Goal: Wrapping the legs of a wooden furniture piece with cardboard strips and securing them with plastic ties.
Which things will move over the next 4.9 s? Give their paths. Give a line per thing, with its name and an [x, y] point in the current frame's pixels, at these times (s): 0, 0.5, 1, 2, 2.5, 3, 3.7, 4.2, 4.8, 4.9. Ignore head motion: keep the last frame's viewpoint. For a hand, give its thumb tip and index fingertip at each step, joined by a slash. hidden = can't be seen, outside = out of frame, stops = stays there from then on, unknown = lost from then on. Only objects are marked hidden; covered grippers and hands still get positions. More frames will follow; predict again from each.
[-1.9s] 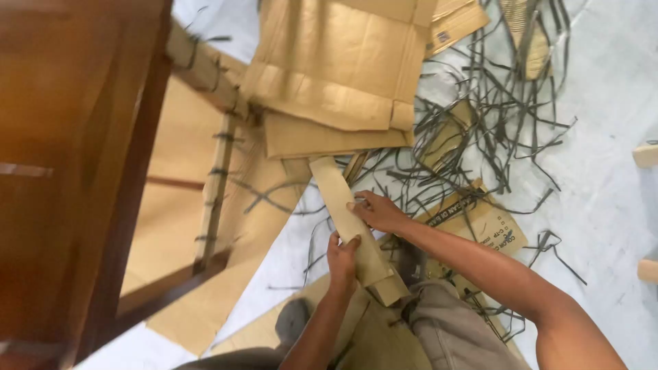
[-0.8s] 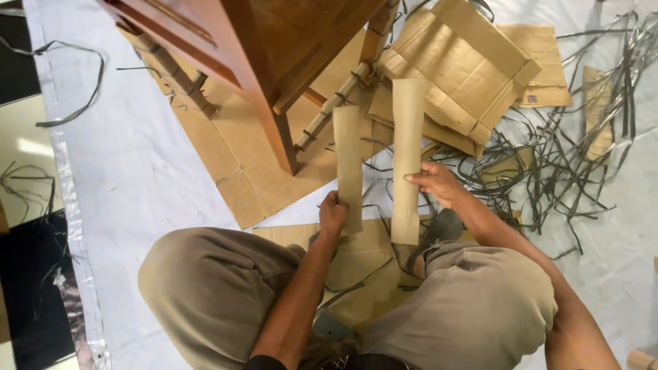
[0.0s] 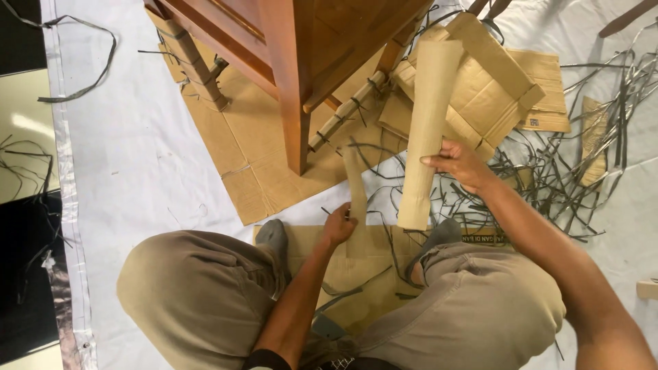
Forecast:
curled cardboard strip: [428, 136] [353, 126] [298, 152] [289, 143] [286, 149] [295, 134] stops
narrow corrugated cardboard strip: [355, 200] [350, 216] [350, 216] [350, 216] [350, 216] [353, 217] [354, 217] [371, 207] stops
left hand: [354, 222]/[356, 206] [350, 161]/[330, 131] [300, 161]/[287, 149] [309, 148]/[279, 129] [309, 162]/[269, 148] [312, 176]/[278, 171] [346, 230]/[338, 225] [356, 230]/[358, 224] [353, 233]/[350, 236] [353, 233]/[350, 236]
right hand: [423, 161]/[420, 144] [357, 167]/[352, 156] [313, 169]/[311, 159] [298, 176]/[306, 151] [332, 188]/[341, 176] [342, 200]/[349, 189] [354, 234]/[361, 222] [358, 215]/[360, 221] [359, 224]/[367, 223] [357, 224]/[362, 226]

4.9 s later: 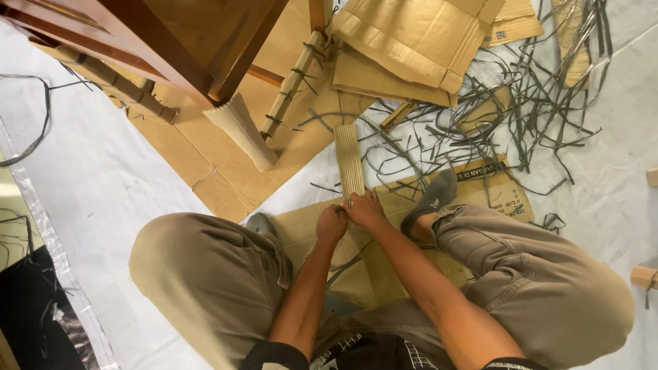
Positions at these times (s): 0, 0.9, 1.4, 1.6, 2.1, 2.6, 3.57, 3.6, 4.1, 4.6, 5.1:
narrow corrugated cardboard strip: [351, 178] [393, 151] [410, 159] [417, 162] [431, 165] [432, 219] stops
stack of flattened cardboard sheets: [411, 37] [411, 37] [411, 37] [411, 37] [411, 37] [411, 37] [440, 63] [441, 62] [545, 92] [515, 160] [520, 166]
left hand: [343, 211]/[341, 215] [367, 213]/[366, 205] [388, 205]/[387, 196] [389, 203]/[389, 193] [413, 192]/[415, 180] [394, 140]/[399, 136] [358, 102]/[343, 106] [359, 101]/[343, 105] [441, 102]/[446, 99] [440, 141]/[436, 154] [424, 155]/[422, 134]
right hand: [344, 202]/[351, 202] [389, 188]/[389, 173] [405, 189]/[407, 175] [411, 187]/[414, 174] [446, 192]/[450, 188] [494, 164]/[495, 163] [464, 119]/[468, 112] [466, 116]/[472, 107] [587, 166]/[602, 147] [534, 253]/[539, 242] [561, 266]/[567, 255]

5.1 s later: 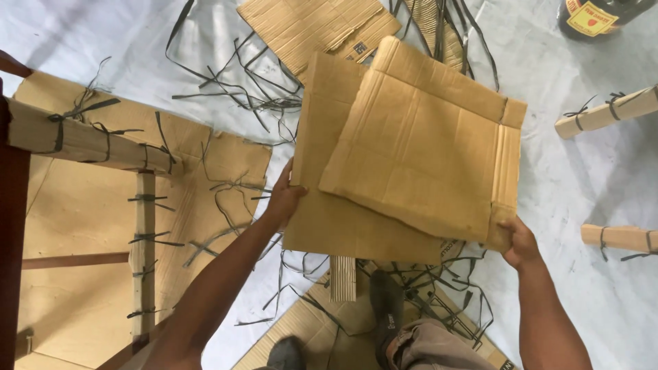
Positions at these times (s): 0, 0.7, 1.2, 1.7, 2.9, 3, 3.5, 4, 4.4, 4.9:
narrow corrugated cardboard strip: [343, 276] [343, 276] [343, 276] [343, 276] [343, 276] [343, 276] [300, 246] [262, 238] stops
stack of flattened cardboard sheets: [413, 152] [383, 157] [335, 153] [354, 93] [536, 254] [530, 250] [485, 243] stops
wide corrugated cardboard strip: [436, 31] [436, 31] [436, 31] [436, 31] [436, 31] [436, 31] [436, 31] [436, 31] [436, 31] [401, 16]
folded cardboard scrap with yellow tape: [257, 170] [257, 170] [257, 170] [257, 170] [257, 170] [257, 170] [282, 166] [262, 179] stops
left hand: [303, 188]/[291, 159] [285, 169]/[286, 168] [274, 174]/[274, 168] [302, 131]/[299, 120] [414, 257]/[424, 227] [387, 248]/[404, 220] [332, 239]/[333, 210] [318, 203]/[312, 184] [312, 204]/[305, 189] [313, 200]/[307, 185]
right hand: [501, 223]/[502, 206] [455, 226]/[457, 213] [440, 198]/[426, 204] [440, 177]/[406, 168] [511, 331]/[505, 323] [504, 326]/[493, 319] [451, 334]/outside [400, 223]/[403, 220] [409, 118]/[414, 106] [422, 90]/[422, 70]

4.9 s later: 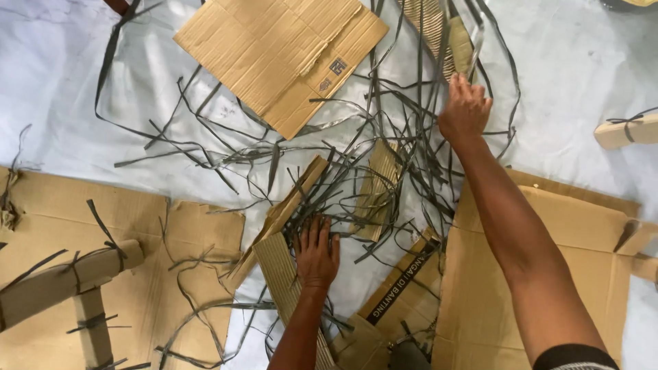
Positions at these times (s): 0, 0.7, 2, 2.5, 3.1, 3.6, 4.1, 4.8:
square cardboard sheet with printed code: [281, 49] [281, 49] [309, 92] [272, 189] stops
wide corrugated cardboard strip: [440, 33] [371, 94] [371, 94] [371, 94] [413, 110] [480, 221] outside outside
black plastic tie: hidden hidden hidden hidden hidden [579, 109] outside outside
left hand: [337, 236]/[329, 220] [337, 231]/[329, 216] [333, 233]/[327, 218] [323, 230]/[323, 224] [335, 253]/[329, 241] [330, 277]/[338, 263] outside outside
right hand: [455, 99]/[455, 76] [334, 150]/[335, 144] [387, 139]/[382, 145] [366, 224]/[364, 211] [429, 168]/[427, 154] [584, 179]/[601, 146] outside outside

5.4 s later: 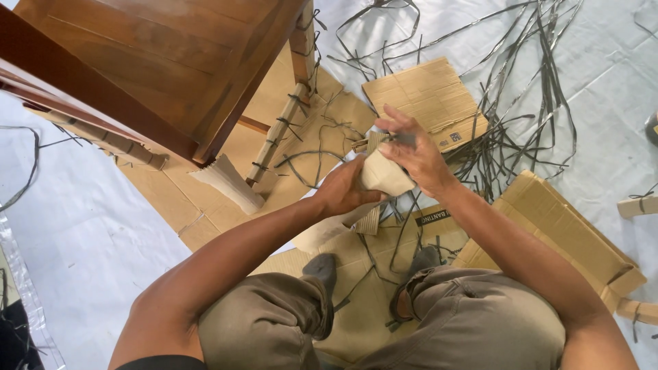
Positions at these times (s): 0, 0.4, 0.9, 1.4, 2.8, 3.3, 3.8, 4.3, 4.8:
wide corrugated cardboard strip: [365, 190] [367, 189] [370, 207] [364, 184] [247, 191] [207, 173] [199, 155] [200, 152] [199, 163]
black plastic tie: [403, 139] [428, 137] [404, 144] [411, 170] hidden hidden hidden hidden hidden
left hand: [388, 199]/[371, 167] [378, 192]/[372, 182] [377, 213]/[383, 189] [368, 172]/[368, 142] [248, 188]/[246, 181] [215, 171]/[194, 152] [234, 143]/[199, 131] [238, 146]/[210, 131] [235, 152]/[204, 140]
right hand: [381, 146]/[383, 112] [432, 119]/[415, 138] [444, 120]/[440, 109] [419, 198]/[424, 177] [269, 184]/[288, 169] [221, 176]/[243, 166] [225, 169]/[237, 154] [227, 173]/[237, 154] [232, 190]/[242, 166]

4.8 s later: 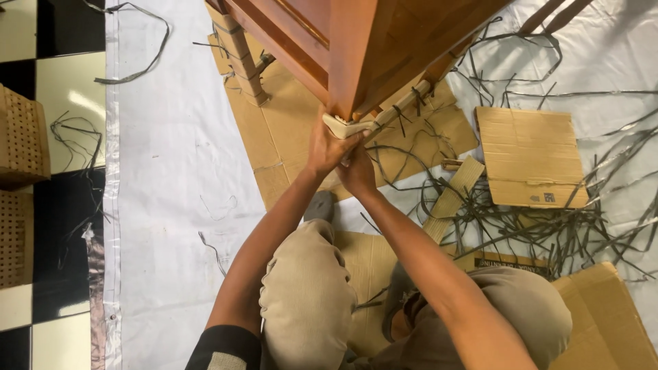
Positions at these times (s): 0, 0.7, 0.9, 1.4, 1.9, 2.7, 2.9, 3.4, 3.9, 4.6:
left hand: [371, 133]/[343, 108] [367, 142]/[346, 114] [368, 141]/[346, 113] [366, 134]/[344, 108] [365, 131]/[343, 102] [369, 127]/[343, 101] [372, 126]/[345, 101] [369, 128]/[343, 100] [371, 128]/[344, 99] [372, 130]/[337, 96]
right hand: [333, 162]/[351, 143] [322, 170]/[338, 152] [318, 171]/[331, 155] [333, 175]/[344, 154] [364, 197]/[367, 188] [373, 229]/[373, 219] stops

